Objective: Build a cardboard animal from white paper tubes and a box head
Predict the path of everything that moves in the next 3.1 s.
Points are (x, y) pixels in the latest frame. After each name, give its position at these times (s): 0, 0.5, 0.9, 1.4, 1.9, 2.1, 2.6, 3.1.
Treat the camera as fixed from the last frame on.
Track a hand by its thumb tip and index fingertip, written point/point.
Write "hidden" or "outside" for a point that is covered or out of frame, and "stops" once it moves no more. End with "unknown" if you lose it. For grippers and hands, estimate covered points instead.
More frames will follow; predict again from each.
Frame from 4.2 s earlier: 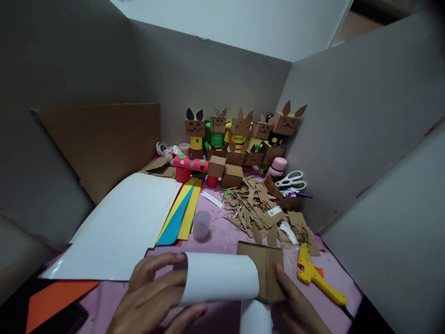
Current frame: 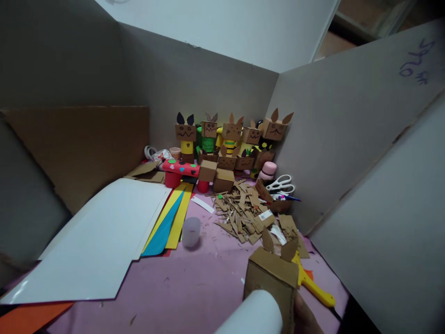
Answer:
cardboard animal head with white paper tubes attached: (270, 295) (262, 283) (260, 269) (248, 274) (265, 271) (264, 274) (250, 281) (252, 286)
right hand: (294, 297)/(269, 270) (276, 272)/(261, 269) (278, 267)/(266, 261) (259, 301)/(264, 263) (282, 274)/(271, 268) (279, 269)/(269, 264) (268, 270)/(254, 268) (271, 272)/(258, 267)

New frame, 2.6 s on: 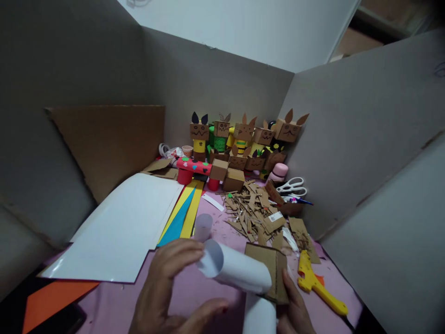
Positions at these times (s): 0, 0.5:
left hand: (217, 289)/(200, 256) (229, 305)/(240, 303)

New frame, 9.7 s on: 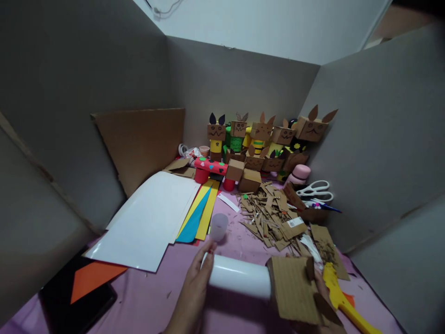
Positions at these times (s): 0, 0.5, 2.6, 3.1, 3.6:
cardboard animal head with white paper tubes attached: (275, 284) (290, 270) hidden (264, 283) (265, 282)
left hand: (209, 249)/(211, 239) (200, 234)/(197, 223) (201, 299)/(199, 272) unknown
right hand: (297, 297)/(298, 264) (304, 292)/(303, 280) unknown

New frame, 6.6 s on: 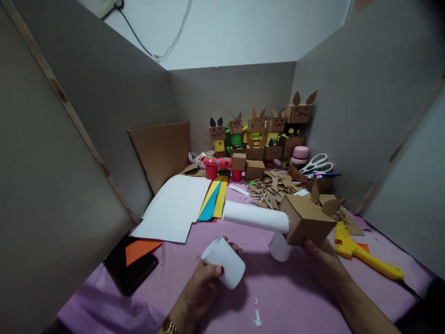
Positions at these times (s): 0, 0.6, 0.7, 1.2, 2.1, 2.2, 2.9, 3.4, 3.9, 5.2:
cardboard animal head with white paper tubes attached: (291, 221) (277, 233) (277, 233) (273, 236) (272, 232) (274, 232) (279, 226) (284, 230) (284, 235) (271, 237)
left hand: (224, 264)/(227, 241) (238, 262)/(218, 235) (237, 261)/(210, 233) (223, 257)/(218, 238) (223, 255)/(217, 239) (223, 256)/(217, 240) (259, 269)/(249, 253) (260, 247)/(267, 250) (266, 251)/(269, 247) unknown
right hand: (304, 237)/(300, 217) (294, 249)/(289, 225) (293, 250)/(289, 226) (288, 256)/(282, 232) (295, 253)/(285, 212) (295, 251)/(284, 213) (297, 245)/(290, 225) (301, 251)/(286, 226) (301, 255)/(285, 229) (288, 258)/(275, 230)

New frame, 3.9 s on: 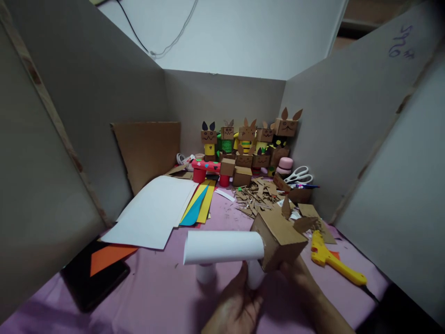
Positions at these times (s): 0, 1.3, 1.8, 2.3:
cardboard animal head with white paper tubes attached: (266, 244) (254, 246) stops
right hand: (282, 265)/(268, 238) (269, 267)/(259, 238) stops

